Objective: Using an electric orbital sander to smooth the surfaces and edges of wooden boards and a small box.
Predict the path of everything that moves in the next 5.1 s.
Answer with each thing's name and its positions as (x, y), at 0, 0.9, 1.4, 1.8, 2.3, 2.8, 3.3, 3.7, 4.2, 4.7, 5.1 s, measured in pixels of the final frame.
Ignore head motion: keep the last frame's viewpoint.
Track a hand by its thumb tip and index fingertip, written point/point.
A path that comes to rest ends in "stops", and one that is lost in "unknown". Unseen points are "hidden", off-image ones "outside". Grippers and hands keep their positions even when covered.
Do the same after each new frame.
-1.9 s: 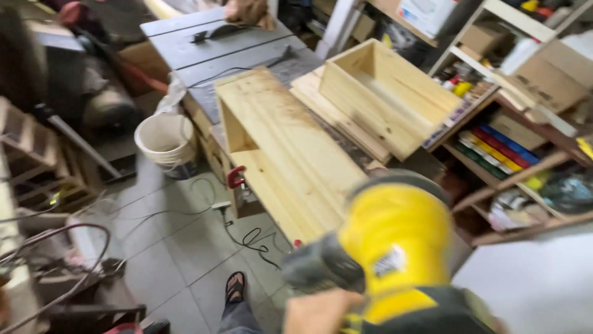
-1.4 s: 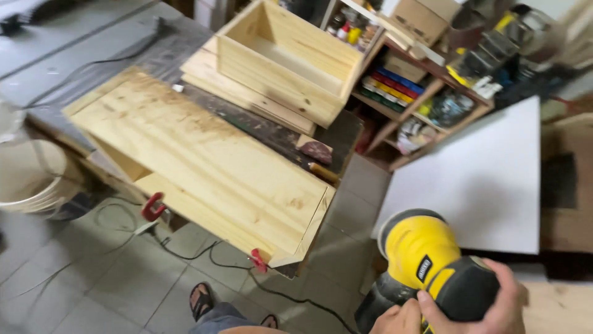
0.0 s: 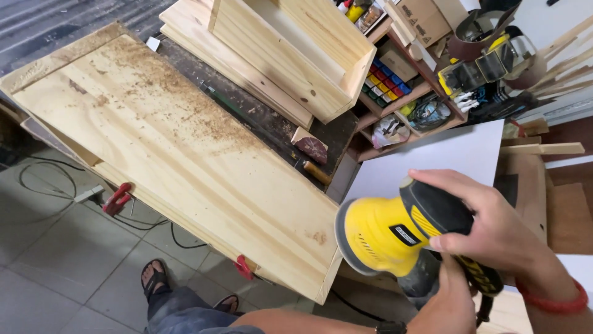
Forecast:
yellow and black orbital sander: (408, 236) (405, 242) (395, 230) (390, 233) (383, 229) (399, 244) (345, 219) (373, 231) (409, 242) (358, 203) (328, 190)
right hand: (438, 242)/(410, 175) (434, 245)/(404, 179) (425, 234)/(397, 166) (416, 235)/(389, 170) (409, 230)/(380, 159) (422, 246)/(400, 178) (362, 218)/(337, 142) (384, 252)/(406, 161) (441, 259)/(426, 178) (389, 224)/(383, 136) (368, 212)/(344, 114)

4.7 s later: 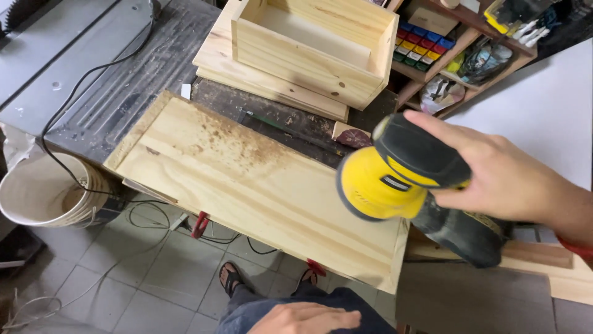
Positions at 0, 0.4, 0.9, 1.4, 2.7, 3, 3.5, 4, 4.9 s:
yellow and black orbital sander: (400, 183) (365, 178) (384, 175) (386, 166) (382, 171) (360, 163) (360, 165) (368, 170) (342, 162)
left hand: outside/(361, 317) outside/(330, 304) outside/(323, 306) (280, 332)/(305, 289) (291, 321)/(318, 289) (322, 318)/(331, 309) (392, 179)/(391, 125) (403, 177)/(402, 117) (383, 168)/(370, 125)
right hand: (439, 197)/(409, 111) (411, 190)/(363, 103) (408, 189)/(388, 98) (408, 177)/(392, 92) (404, 184)/(392, 94) (381, 175)/(367, 84) (381, 173)/(388, 128) (395, 177)/(403, 130) (354, 171)/(371, 135)

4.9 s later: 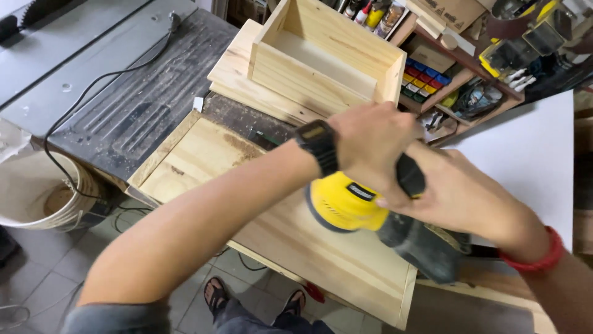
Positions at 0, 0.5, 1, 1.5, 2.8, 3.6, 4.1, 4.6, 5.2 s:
yellow and black orbital sander: (366, 197) (424, 231) (476, 262) (457, 253) (437, 242) (435, 240) (418, 232) (446, 242) (423, 229)
left hand: (409, 207)/(397, 165) (485, 247)/(463, 193) (541, 281)/(518, 230) (530, 275)/(495, 213) (502, 258)/(476, 201) (500, 255)/(472, 201) (492, 249)/(469, 187) (503, 253)/(487, 202) (494, 241)/(483, 188)
right hand: (378, 206)/(393, 172) (446, 242)/(460, 204) (496, 269)/(509, 235) (484, 257)/(493, 225) (470, 245)/(481, 220) (469, 248)/(480, 222) (455, 238)/(450, 195) (475, 244)/(478, 209) (453, 234)/(450, 193)

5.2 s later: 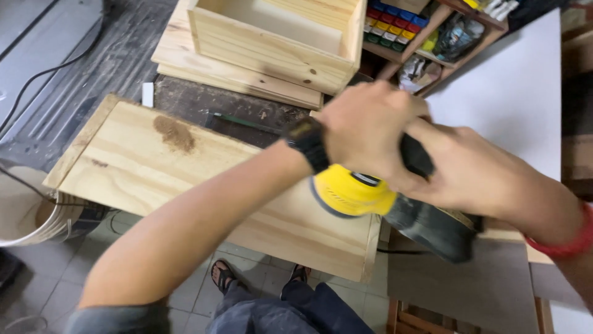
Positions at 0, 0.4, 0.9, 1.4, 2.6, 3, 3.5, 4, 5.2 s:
yellow and black orbital sander: (370, 186) (358, 188) (400, 194) (417, 206) (291, 161) (269, 149) (251, 141) (231, 134) (174, 107)
left hand: (433, 186)/(424, 130) (396, 179)/(401, 124) (454, 187)/(444, 131) (474, 202)/(466, 147) (333, 154)/(323, 100) (309, 138)/(291, 91) (288, 126)/(273, 75) (263, 116)/(253, 66) (204, 81)/(169, 22)
right hand: (402, 186)/(399, 141) (383, 178)/(371, 138) (426, 189)/(430, 161) (440, 203)/(437, 164) (306, 165)/(316, 110) (287, 153)/(302, 100) (267, 143)/(278, 87) (244, 136)/(244, 70) (177, 106)/(159, 29)

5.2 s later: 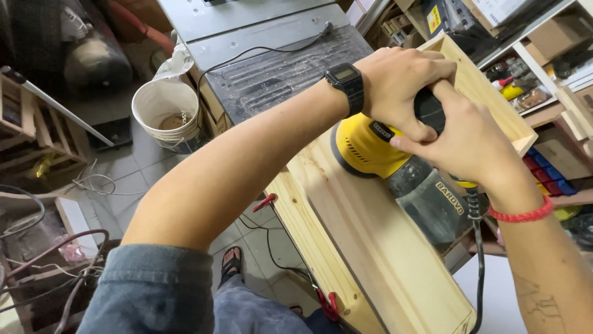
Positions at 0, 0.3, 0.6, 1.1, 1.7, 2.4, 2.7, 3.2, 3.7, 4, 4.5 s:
yellow and black orbital sander: (387, 137) (382, 127) (376, 118) (372, 104) (366, 90) (387, 123) (416, 168) (413, 217) (339, 147) (344, 168) (409, 218)
left hand: (429, 137)/(437, 89) (425, 123)/(428, 76) (419, 112)/(423, 64) (415, 93)/(416, 50) (404, 73)/(408, 34) (433, 111)/(427, 68) (475, 161)/(468, 118) (481, 218)/(466, 169) (383, 133)/(375, 86) (384, 159)/(377, 106) (434, 300)/(473, 255)
right hand: (395, 139)/(421, 87) (389, 128)/(415, 72) (383, 117)/(409, 55) (378, 102)/(399, 44) (370, 87)/(392, 35) (395, 118)/(418, 66) (428, 169)/(450, 125) (427, 219)/(448, 164) (343, 143)/(358, 83) (345, 165)/(361, 107) (460, 237)/(441, 155)

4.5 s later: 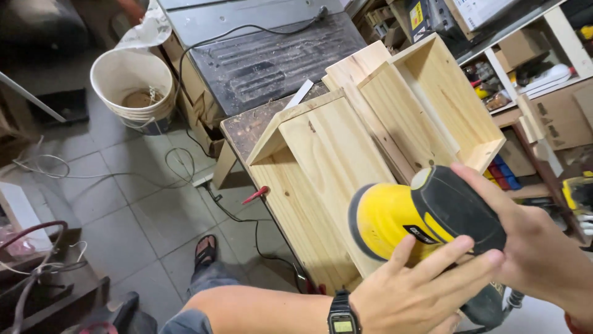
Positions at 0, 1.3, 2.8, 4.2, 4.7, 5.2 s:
yellow and black orbital sander: (423, 227) (456, 223) (467, 234) (462, 225) (468, 229) (463, 220)
left hand: (445, 306)/(492, 270) (478, 285)/(512, 274) (543, 215)/(555, 205) (577, 237)/(525, 204) (582, 233)/(529, 211) (574, 228)/(530, 200)
right hand: (471, 248)/(457, 168) (504, 266)/(507, 181) (496, 240)/(483, 190) (483, 244)/(502, 213) (489, 253)/(513, 221) (481, 238)/(507, 206)

